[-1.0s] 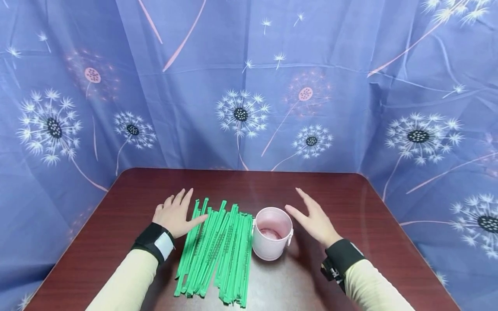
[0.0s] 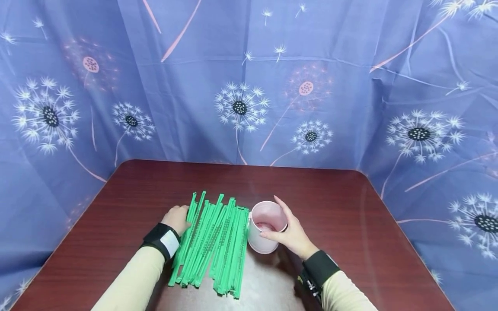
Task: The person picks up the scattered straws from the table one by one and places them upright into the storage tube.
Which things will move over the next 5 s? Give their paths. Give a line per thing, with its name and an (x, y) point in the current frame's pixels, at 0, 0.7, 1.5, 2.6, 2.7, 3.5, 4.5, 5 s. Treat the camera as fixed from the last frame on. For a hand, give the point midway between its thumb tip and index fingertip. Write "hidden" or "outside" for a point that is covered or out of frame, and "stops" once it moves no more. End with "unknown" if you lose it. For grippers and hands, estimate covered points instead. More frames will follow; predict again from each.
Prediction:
green wrapped straw: (188, 238) (195, 219) (223, 184) (239, 199) (240, 201) (250, 210) (247, 210) (255, 201)
left hand: (191, 217) (198, 212) (231, 189) (245, 202) (247, 204) (255, 220) (252, 221) (229, 212)

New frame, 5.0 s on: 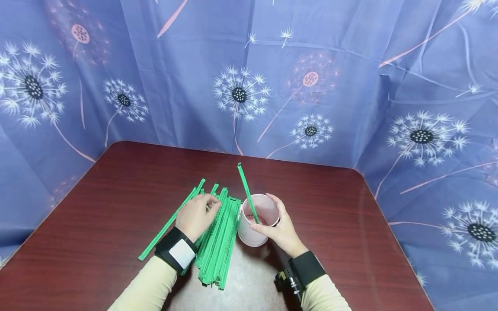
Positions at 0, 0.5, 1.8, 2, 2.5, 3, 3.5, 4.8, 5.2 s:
green wrapped straw: (170, 222) (190, 196) (184, 212) (188, 210) (203, 197) (233, 197) (254, 204) (293, 183) (291, 187)
left hand: (221, 204) (187, 205) (187, 209) (190, 207) (206, 190) (235, 195) (252, 205) (202, 209) (190, 215)
right hand: (263, 209) (263, 209) (263, 210) (264, 209) (265, 209) (267, 194) (265, 193) (307, 174) (302, 178)

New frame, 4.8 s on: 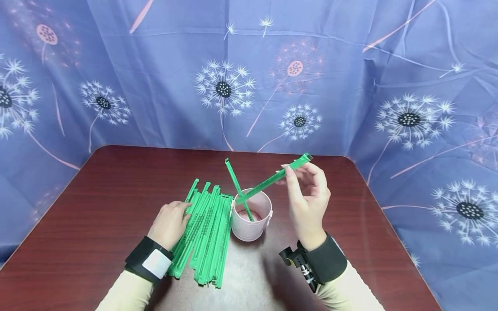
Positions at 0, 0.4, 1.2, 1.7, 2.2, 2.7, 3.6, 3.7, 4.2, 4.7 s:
green wrapped straw: (273, 180) (273, 183) (269, 193) (269, 196) (271, 195) (270, 195) (258, 206) stops
green wrapped straw: (188, 200) (188, 200) (188, 200) (188, 200) (179, 214) (182, 208) (214, 195) (217, 197) (239, 203) (240, 206)
left hand: (192, 210) (180, 217) (179, 221) (180, 221) (180, 220) (184, 214) (215, 201) (218, 203) (230, 211) (233, 214)
right hand: (294, 167) (290, 172) (284, 177) (283, 181) (286, 182) (288, 186) (268, 183) (266, 183) (266, 190) (266, 189)

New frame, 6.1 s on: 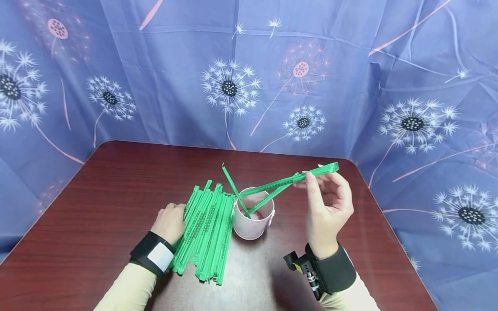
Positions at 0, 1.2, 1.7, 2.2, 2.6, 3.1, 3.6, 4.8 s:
green wrapped straw: (289, 181) (273, 196) (273, 196) (273, 194) (275, 186) stops
green wrapped straw: (185, 216) (182, 222) (188, 210) (198, 191) (217, 194) (238, 206) (243, 208) (289, 192)
left hand: (187, 213) (185, 220) (190, 209) (200, 192) (220, 193) (240, 209) (240, 214) (190, 228)
right hand: (315, 173) (289, 186) (286, 189) (286, 190) (271, 187) (265, 191) (265, 192) (310, 179)

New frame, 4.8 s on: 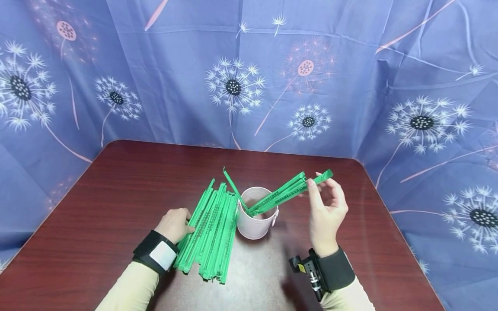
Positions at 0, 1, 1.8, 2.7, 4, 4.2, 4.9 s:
green wrapped straw: (293, 192) (279, 199) stops
green wrapped straw: (193, 220) (192, 222) (205, 198) (244, 207) (303, 190) (299, 194) (284, 200)
left hand: (194, 226) (194, 223) (209, 198) (240, 217) (197, 221) (196, 225) (193, 226)
right hand: (315, 179) (291, 193) (278, 191) (261, 196) (324, 183) (318, 188) (299, 195)

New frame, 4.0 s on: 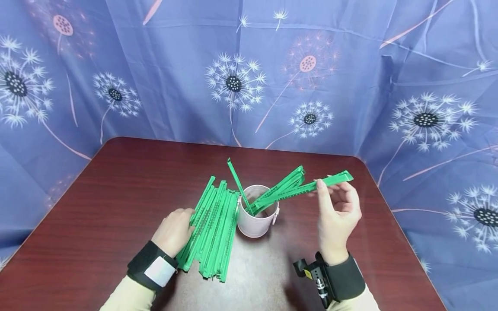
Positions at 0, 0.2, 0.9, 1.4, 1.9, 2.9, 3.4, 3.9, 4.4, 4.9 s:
green wrapped straw: (304, 189) (301, 193) (286, 199) (282, 199) (282, 199) (276, 205) stops
green wrapped straw: (195, 213) (195, 213) (195, 213) (195, 222) (198, 218) (231, 199) (253, 209) (262, 206) (298, 189) (288, 194)
left hand: (197, 220) (196, 223) (193, 225) (195, 226) (197, 223) (222, 209) (231, 219) (232, 222) (204, 222) (201, 227)
right hand: (326, 183) (320, 187) (300, 194) (293, 196) (295, 196) (278, 192) (273, 197) (285, 194) (319, 181) (306, 182)

